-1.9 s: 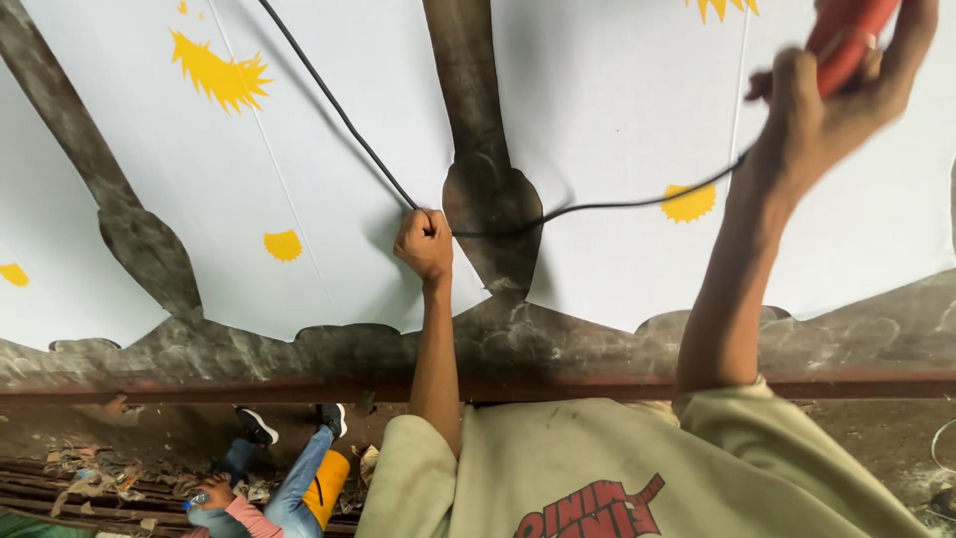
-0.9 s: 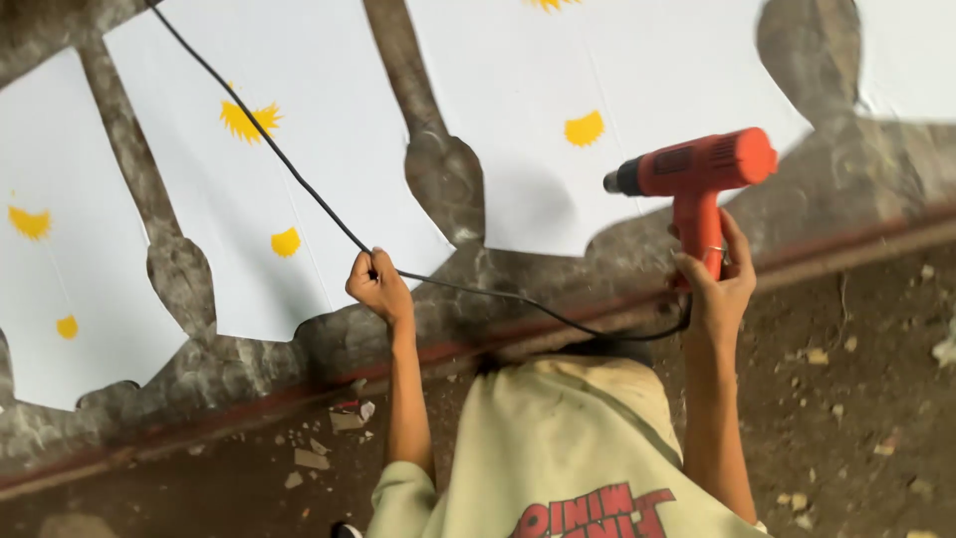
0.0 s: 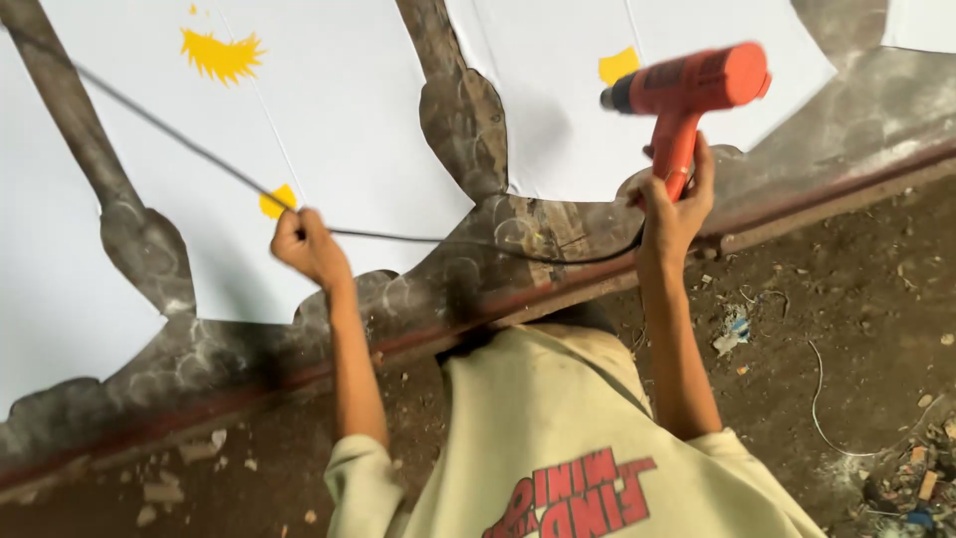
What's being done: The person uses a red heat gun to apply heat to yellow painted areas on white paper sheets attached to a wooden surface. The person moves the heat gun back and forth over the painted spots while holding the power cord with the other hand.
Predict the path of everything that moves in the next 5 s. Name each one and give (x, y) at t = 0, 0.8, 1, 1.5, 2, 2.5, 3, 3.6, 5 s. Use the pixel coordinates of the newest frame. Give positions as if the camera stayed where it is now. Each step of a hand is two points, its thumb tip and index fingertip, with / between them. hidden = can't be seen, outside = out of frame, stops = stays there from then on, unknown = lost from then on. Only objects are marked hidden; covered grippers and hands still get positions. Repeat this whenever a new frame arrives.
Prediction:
red heat gun: (687, 96) (685, 56) (694, 38) outside outside outside (723, 134) outside outside
black power cord: (306, 224) (388, 191) (388, 192) (381, 191) (381, 187) (379, 181) (371, 178) (490, 154) (699, 80)
left hand: (305, 211)/(308, 239) (384, 178)/(394, 194) (383, 183)/(394, 200) (383, 185)/(372, 180) (386, 185)/(374, 177) (383, 179)/(373, 172) (378, 174)/(370, 165) (494, 143)/(500, 139) (699, 76)/(703, 69)
right hand: (646, 176)/(693, 126) (659, 144)/(701, 90) (655, 132)/(705, 80) (656, 28)/outside outside (651, 5)/outside (684, 213)/(731, 175) (911, 220)/outside outside

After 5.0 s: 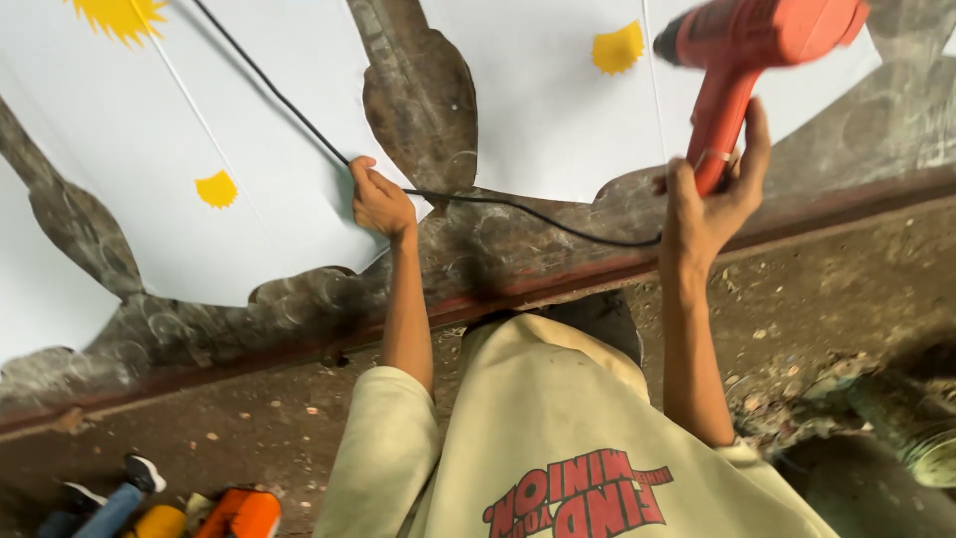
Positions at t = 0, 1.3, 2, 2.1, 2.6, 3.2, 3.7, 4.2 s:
red heat gun: (747, 48) outside outside outside outside (802, 99) outside outside
black power cord: (364, 175) (369, 186) (369, 185) (368, 184) (366, 181) (471, 192) (711, 160) (849, 109)
left hand: (365, 170)/(371, 162) (367, 175)/(356, 173) (367, 173)/(356, 171) (366, 172)/(355, 169) (367, 169)/(354, 166) (474, 181)/(468, 177) (718, 152)/(706, 150) (861, 96)/(844, 96)
right hand: (679, 166)/(747, 106) outside outside outside outside (802, 202)/(834, 126) outside outside

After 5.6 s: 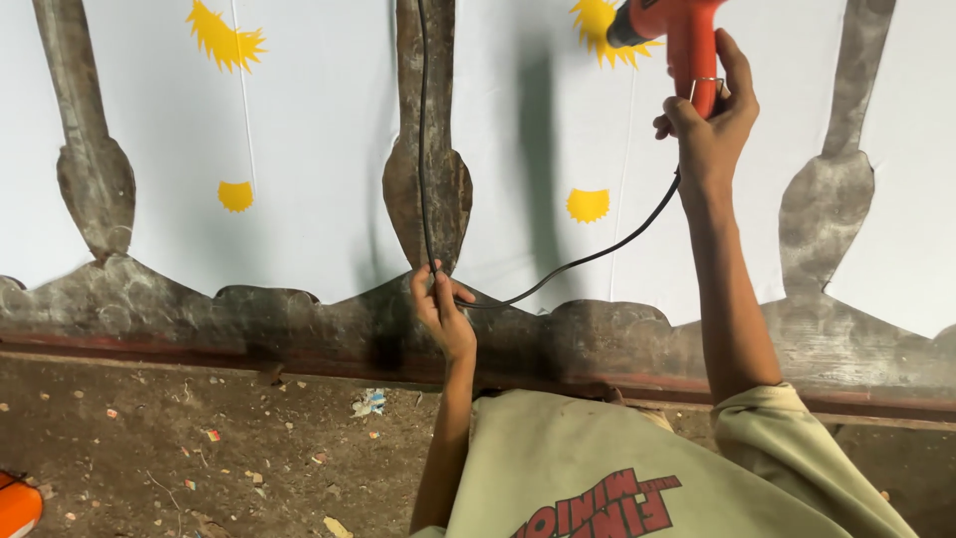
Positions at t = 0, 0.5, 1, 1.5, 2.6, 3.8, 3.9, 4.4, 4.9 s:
red heat gun: (684, 24) (694, 6) (727, 116) (882, 356) outside outside outside outside outside
black power cord: (435, 272) (412, 285) (425, 311) (498, 332) (835, 315) (846, 288) (847, 296) (862, 307) (872, 349)
left hand: (440, 274)/(438, 261) (418, 290)/(413, 275) (430, 315)/(425, 299) (503, 339)/(503, 321) (849, 312)/(831, 297) (861, 292)/(839, 272) (862, 295)/(842, 276) (872, 311)/(858, 292) (881, 355)/(869, 337)
right hand: (676, 107)/(717, 32) (668, 3)/outside (694, 213)/(739, 154) (827, 413)/(847, 389) outside unknown

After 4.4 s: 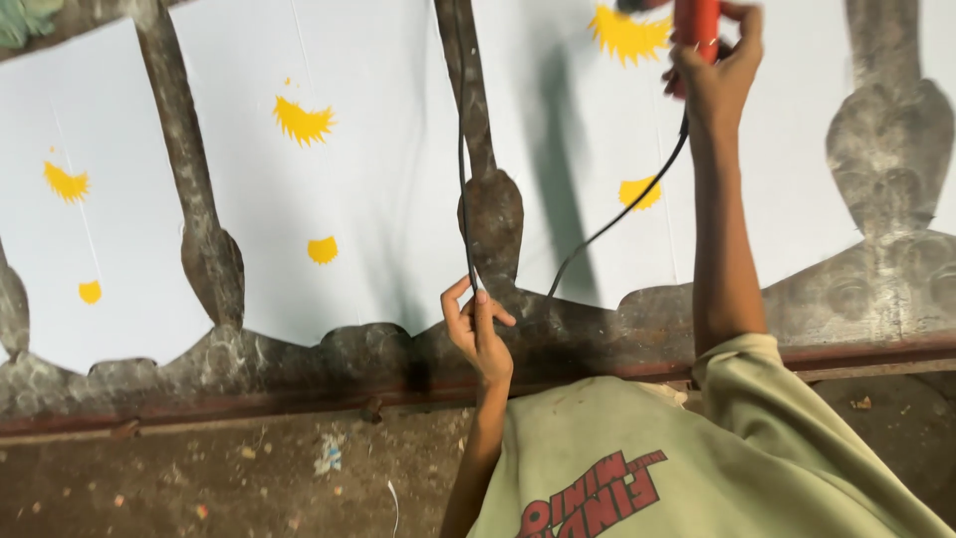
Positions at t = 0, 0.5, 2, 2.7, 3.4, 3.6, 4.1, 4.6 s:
red heat gun: (695, 21) (775, 282) outside outside outside outside outside outside
black power cord: (476, 290) (497, 323) (853, 267) (914, 203) (933, 210) (940, 219) (946, 259) outside
left hand: (479, 292)/(477, 279) (499, 326)/(498, 313) (867, 271)/(842, 256) (932, 195)/(898, 186) (949, 204)/(922, 193) outside/(931, 200) outside/(942, 238) outside
right hand: (682, 58)/(712, 11) (741, 347)/(778, 319) outside outside unknown

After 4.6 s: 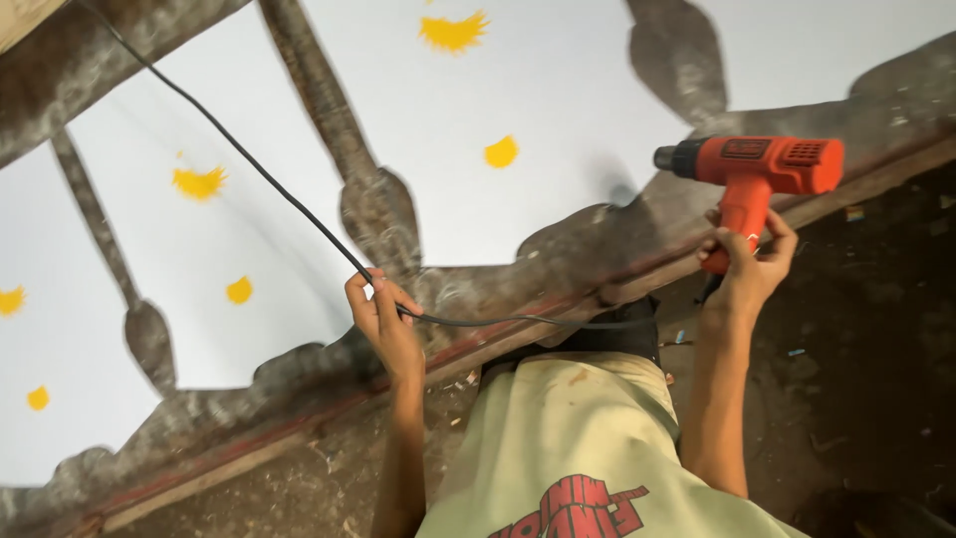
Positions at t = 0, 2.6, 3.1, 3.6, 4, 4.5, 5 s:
red heat gun: (750, 172) hidden hidden hidden (916, 16) outside outside
black power cord: (373, 282) (666, 99) (668, 116) (662, 111) (670, 138) (837, 62) outside
left hand: (377, 278)/(383, 271) (670, 88)/(665, 89) (671, 107)/(669, 103) (668, 105)/(665, 105) (681, 134)/(673, 129) (854, 55)/(836, 66) outside

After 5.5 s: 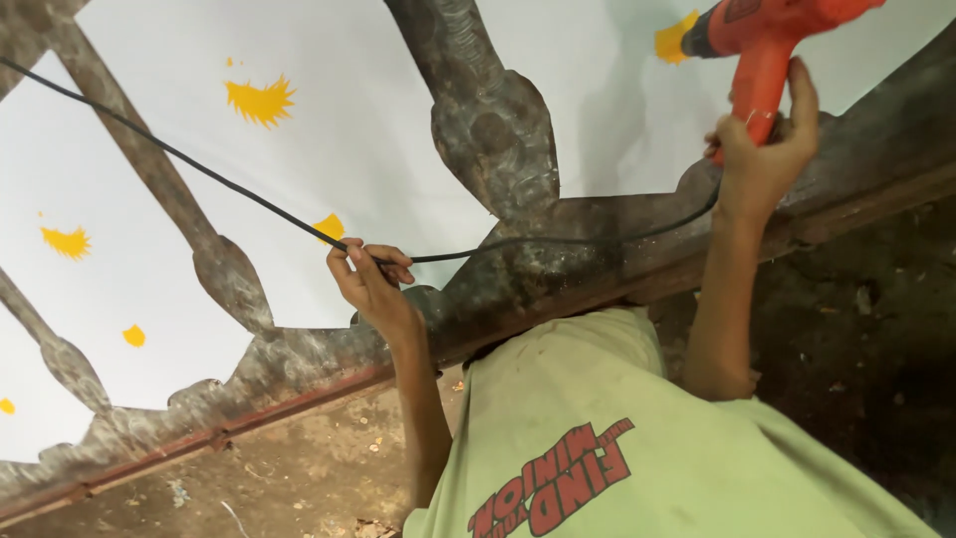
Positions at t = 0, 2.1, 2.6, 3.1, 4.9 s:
red heat gun: (769, 36) outside outside outside hidden
black power cord: (350, 250) (354, 173) (340, 170) (334, 177) hidden
left hand: (348, 246)/(363, 242) (354, 169)/(370, 169) (338, 167)/(356, 172) (336, 173)/(353, 173) (516, 12)/(519, 6)
right hand: (728, 128)/(789, 61) outside unknown

